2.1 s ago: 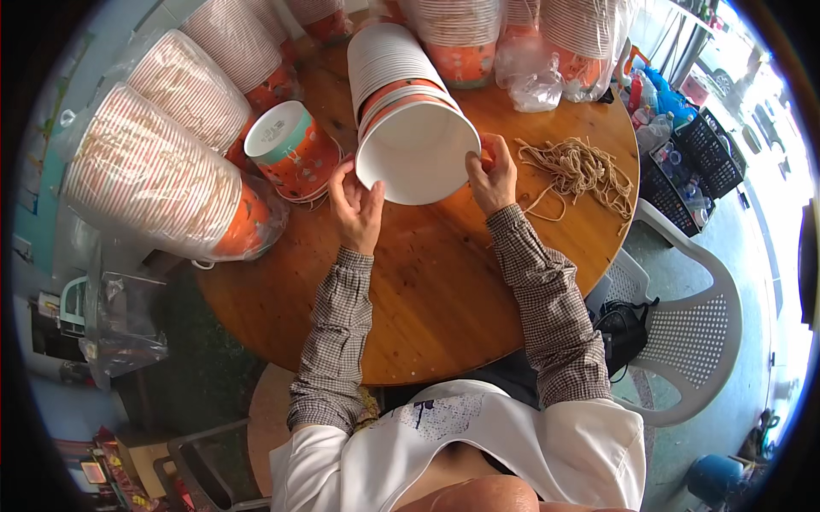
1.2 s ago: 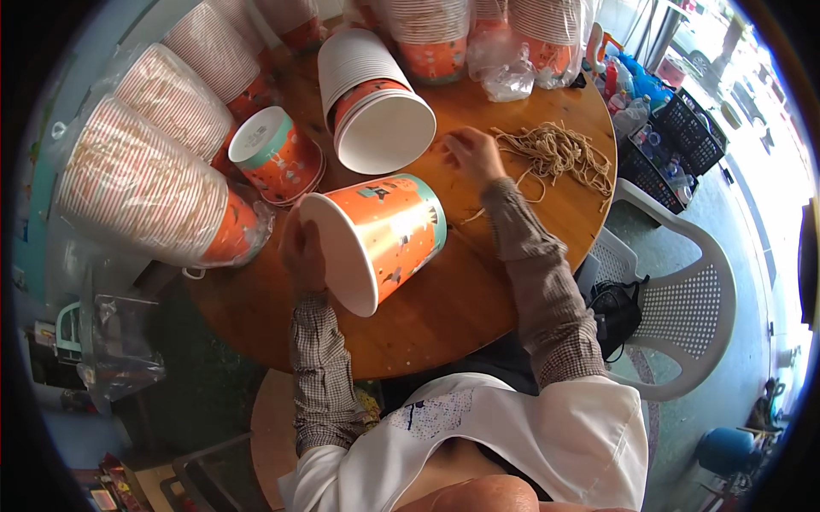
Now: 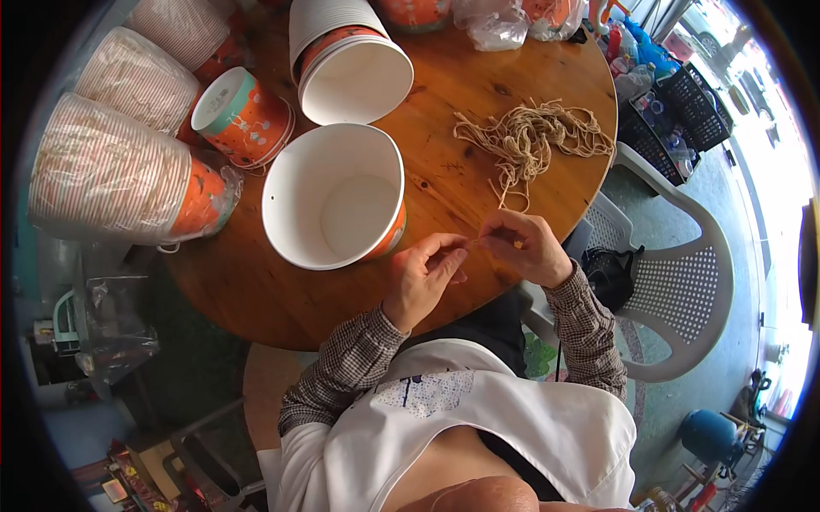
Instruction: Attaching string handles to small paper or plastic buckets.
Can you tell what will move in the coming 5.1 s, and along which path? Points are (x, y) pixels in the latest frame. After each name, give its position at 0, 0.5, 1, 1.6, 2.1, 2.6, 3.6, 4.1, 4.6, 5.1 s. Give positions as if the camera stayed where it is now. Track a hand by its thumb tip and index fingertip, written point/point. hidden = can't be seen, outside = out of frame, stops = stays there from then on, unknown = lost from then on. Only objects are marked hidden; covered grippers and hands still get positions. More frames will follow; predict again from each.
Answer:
orange paper bucket with white inside: (337, 197) (337, 197) (337, 197) (337, 197) (337, 197) (337, 197) (353, 183) (341, 197) (336, 248) (336, 248)
single piece of twine: (471, 242) (472, 246) (457, 260) (457, 259) (445, 266) (434, 277) (416, 212) (440, 236) (415, 225) (370, 210)
bundle of twine strings: (533, 138) (533, 138) (566, 114) (566, 101) stops
left hand: (463, 248)/(463, 233) (460, 263)/(459, 263) (391, 372)/(387, 368) (397, 299)/(396, 293) (365, 298)/(369, 297) (391, 253)/(374, 221) (351, 238)/(344, 228) (366, 250)/(362, 238) (368, 230)/(372, 209) (345, 194)/(347, 189)
right hand: (488, 242)/(486, 234) (491, 225)/(483, 218) (540, 110)/(535, 105) (409, 311)/(405, 292) (408, 294)/(410, 296) (467, 234)/(462, 234) (414, 211)/(414, 210) (406, 222)/(409, 214) (406, 223)/(407, 217) (446, 197)/(444, 186)

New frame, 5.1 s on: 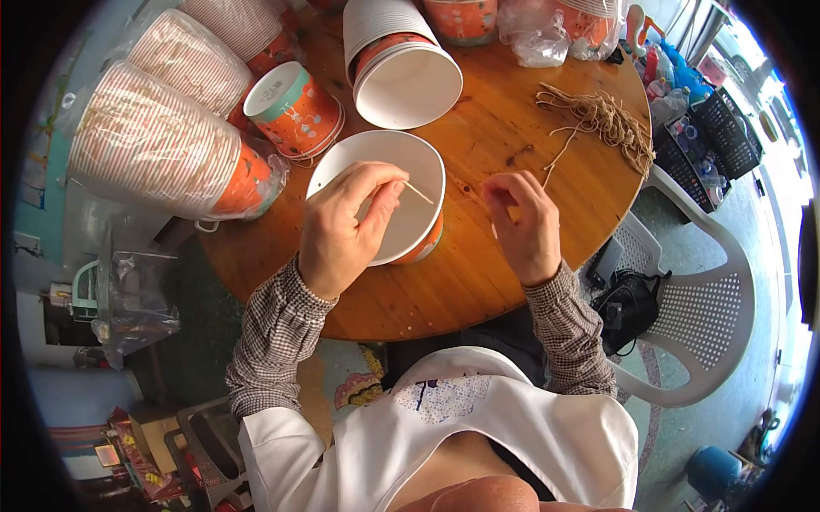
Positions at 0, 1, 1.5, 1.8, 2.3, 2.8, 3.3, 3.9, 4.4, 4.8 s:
single piece of twine: (423, 196) (457, 232) (474, 203) (469, 223) (480, 234) (483, 239) (483, 241) (483, 255) (470, 235) (474, 257)
left hand: (398, 183)/(400, 179) (442, 181)/(446, 171) (454, 210)/(457, 204) (458, 219)/(461, 220) (455, 213)/(458, 219) (452, 233)/(455, 225) (454, 242)/(444, 241) (447, 228)/(454, 228) (426, 227)/(419, 228) (443, 204)/(461, 213)
right hand: (488, 198)/(488, 188) (466, 250)/(459, 235) (482, 206)/(481, 192) (478, 193)/(474, 179) (487, 247)/(495, 233) (509, 203)/(518, 197) (502, 228)/(510, 221) (470, 230)/(472, 218) (488, 222)/(490, 211) (484, 238)/(484, 224)

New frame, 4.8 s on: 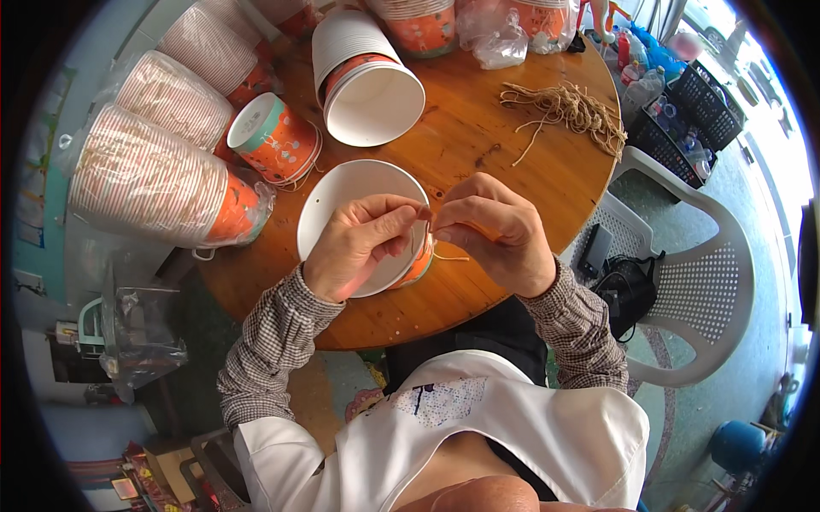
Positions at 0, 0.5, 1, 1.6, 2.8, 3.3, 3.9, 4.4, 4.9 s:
orange paper bucket with white inside: (366, 228) (366, 228) (366, 228) (366, 228) (366, 228) (366, 228) (369, 218) (396, 204) (419, 198)
single piece of twine: (439, 253) (448, 249) (424, 235) (423, 234) (444, 218) (451, 217) (450, 225) (512, 214) (503, 215)
left hand: (405, 208)/(425, 214) (428, 222)/(437, 226) (413, 216)/(414, 209) (410, 221)/(415, 224) (419, 228)/(412, 229) (418, 219)/(417, 199) (432, 230)/(430, 227) (435, 263)/(429, 265) (443, 268)/(442, 248)
right hand: (446, 234)/(443, 221) (435, 219)/(432, 208) (435, 234)/(435, 219) (433, 229)/(433, 211) (461, 206)/(459, 200) (466, 196)/(460, 195) (468, 216)/(468, 212) (574, 175)/(586, 171) (535, 193)/(545, 185)

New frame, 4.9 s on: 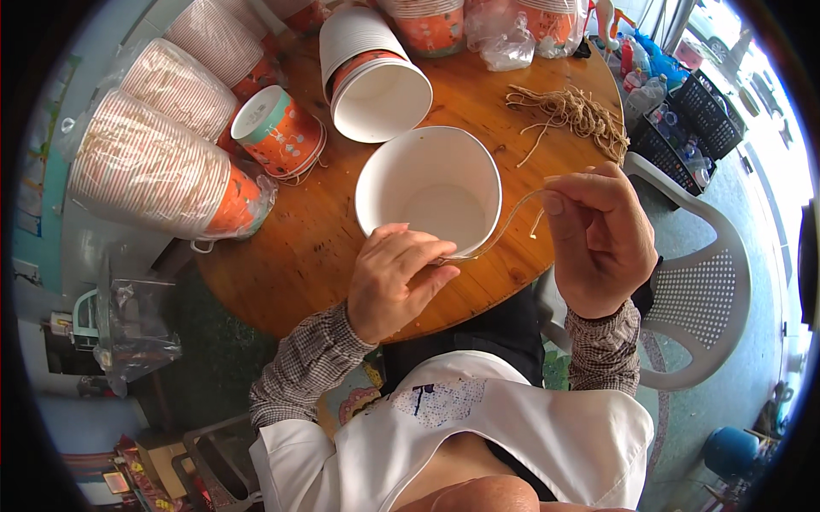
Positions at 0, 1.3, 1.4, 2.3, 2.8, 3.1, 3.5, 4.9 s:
orange paper bucket with white inside: (428, 193) (394, 176) (390, 175) (389, 170) (389, 170) (389, 170) (389, 173) (322, 157)
single piece of twine: (515, 211) (424, 192) (423, 210) (428, 215) (429, 211) (432, 210) (448, 158) (376, 146)
left hand: (449, 264)/(449, 245) (398, 262)/(409, 261) (405, 262)/(404, 259) (406, 250)/(412, 268) (416, 258)/(409, 254) (419, 250)/(418, 241) (397, 222)/(395, 204) (352, 177)/(350, 164)
right hand: (547, 191)/(558, 183) (469, 194)/(461, 190) (461, 218)/(458, 198) (440, 264)/(444, 256) (447, 265)/(450, 253) (452, 253)/(451, 246) (499, 119)/(496, 126) (395, 145)/(392, 148)

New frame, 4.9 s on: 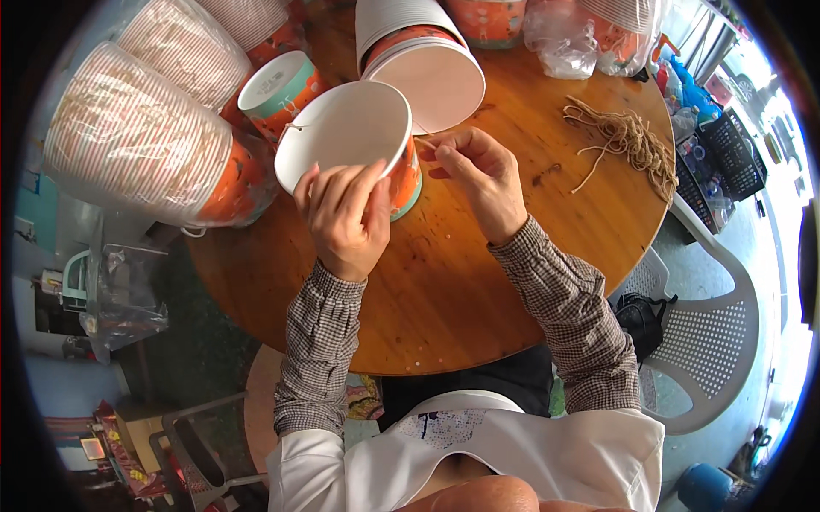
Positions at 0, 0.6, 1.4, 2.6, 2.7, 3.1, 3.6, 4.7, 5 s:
orange paper bucket with white inside: (350, 148) (344, 145) hidden (370, 147) (367, 150) (398, 163) (383, 180) (419, 181) (423, 183)
single piece of twine: (420, 143) (411, 146) (413, 146) (406, 84) (407, 88) (421, 199) (406, 196) (426, 182) (422, 198)
right hand: (445, 146)/(439, 149) (427, 165)/(423, 169) (418, 177)/(418, 177) (415, 185)/(413, 152) (419, 184)/(417, 145) (408, 203)/(422, 156) (415, 199)/(412, 181) (403, 227)/(413, 160) (401, 231)/(412, 162)

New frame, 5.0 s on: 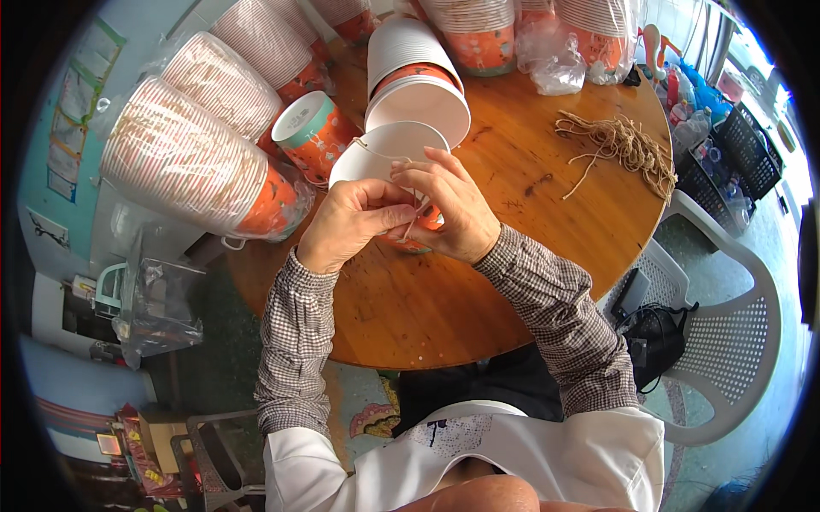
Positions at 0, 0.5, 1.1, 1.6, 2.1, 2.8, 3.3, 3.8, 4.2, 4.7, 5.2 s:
single piece of twine: (413, 205) (396, 191) (400, 183) (399, 195) (380, 194) (398, 182) (389, 190) stops
left hand: (411, 204)/(415, 200) (390, 187)/(397, 186) (395, 189)/(403, 187) (391, 211)/(392, 212) (367, 194)/(366, 200) (398, 205)/(402, 209) (384, 202)/(391, 200) (381, 207)/(380, 202) (380, 211)/(379, 199) (384, 213)/(387, 212) (380, 203)/(393, 205)
right hand: (399, 234)/(399, 176) (415, 193)/(414, 172) (418, 187)/(423, 182) (429, 171)/(440, 176) (417, 198)/(426, 194) (409, 205)/(416, 198) (402, 213)/(402, 201) (410, 214)/(409, 210) (410, 215)/(409, 211) (410, 215)/(407, 208) (403, 215)/(405, 202)

